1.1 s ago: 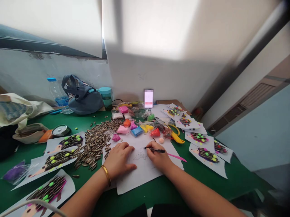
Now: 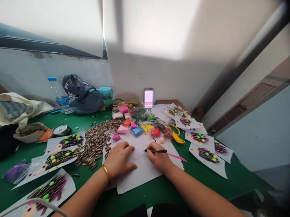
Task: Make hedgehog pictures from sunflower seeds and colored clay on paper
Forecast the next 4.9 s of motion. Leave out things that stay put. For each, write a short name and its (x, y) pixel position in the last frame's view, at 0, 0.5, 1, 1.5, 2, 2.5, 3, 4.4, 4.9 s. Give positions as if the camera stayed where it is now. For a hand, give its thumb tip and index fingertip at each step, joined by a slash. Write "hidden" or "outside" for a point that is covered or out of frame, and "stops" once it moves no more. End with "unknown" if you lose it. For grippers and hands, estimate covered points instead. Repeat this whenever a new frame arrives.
right hand: (149, 150)/(147, 151) (150, 151)/(148, 152) (151, 152)/(149, 153) (151, 151)/(149, 153) (151, 155)/(149, 156) (152, 155)/(151, 156) (152, 155)/(151, 156) (152, 153)/(150, 154) (151, 151)/(148, 148)

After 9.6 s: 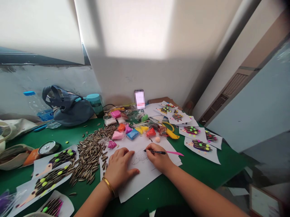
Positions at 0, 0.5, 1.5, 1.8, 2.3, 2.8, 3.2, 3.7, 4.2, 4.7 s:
right hand: (148, 151)/(147, 152) (149, 150)/(147, 151) (149, 151)/(147, 153) (150, 151)/(148, 152) (150, 152)/(148, 154) (150, 153)/(148, 155) (152, 153)/(150, 156) stops

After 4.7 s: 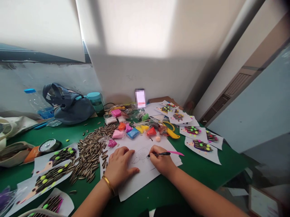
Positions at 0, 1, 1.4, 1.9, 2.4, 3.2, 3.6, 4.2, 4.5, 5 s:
right hand: (153, 154)/(151, 156) (152, 153)/(151, 155) (152, 153)/(150, 154) stops

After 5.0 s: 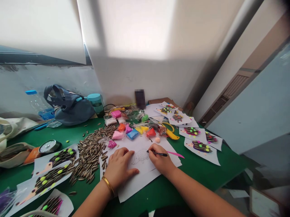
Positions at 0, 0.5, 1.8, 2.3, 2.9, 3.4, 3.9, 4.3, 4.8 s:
right hand: (151, 151)/(150, 153) (151, 152)/(150, 154) (154, 154)/(152, 157) (154, 153)/(153, 155) (154, 151)/(153, 154) (154, 150)/(152, 152) (152, 149)/(151, 152) (154, 147)/(153, 149) (160, 151)/(154, 142)

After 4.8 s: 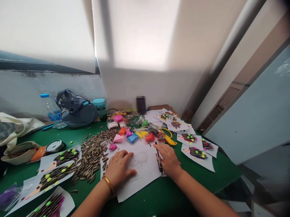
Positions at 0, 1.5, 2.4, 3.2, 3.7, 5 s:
black pen: (159, 159) (168, 159) (166, 154) (172, 155) hidden (171, 154)
small peach clay ball: (156, 144) (156, 144) (156, 144) (156, 144) (155, 145) (132, 159)
left hand: (133, 171)/(133, 154) (135, 175)/(133, 156) (134, 174)/(132, 156) (135, 177)/(133, 156) (134, 176)/(133, 156) (136, 157)/(136, 159)
right hand: (158, 154)/(153, 146) (168, 150)/(167, 148) (168, 151)/(166, 149) (172, 155)/(168, 153) (159, 148)/(156, 145) (134, 160)/(132, 158)

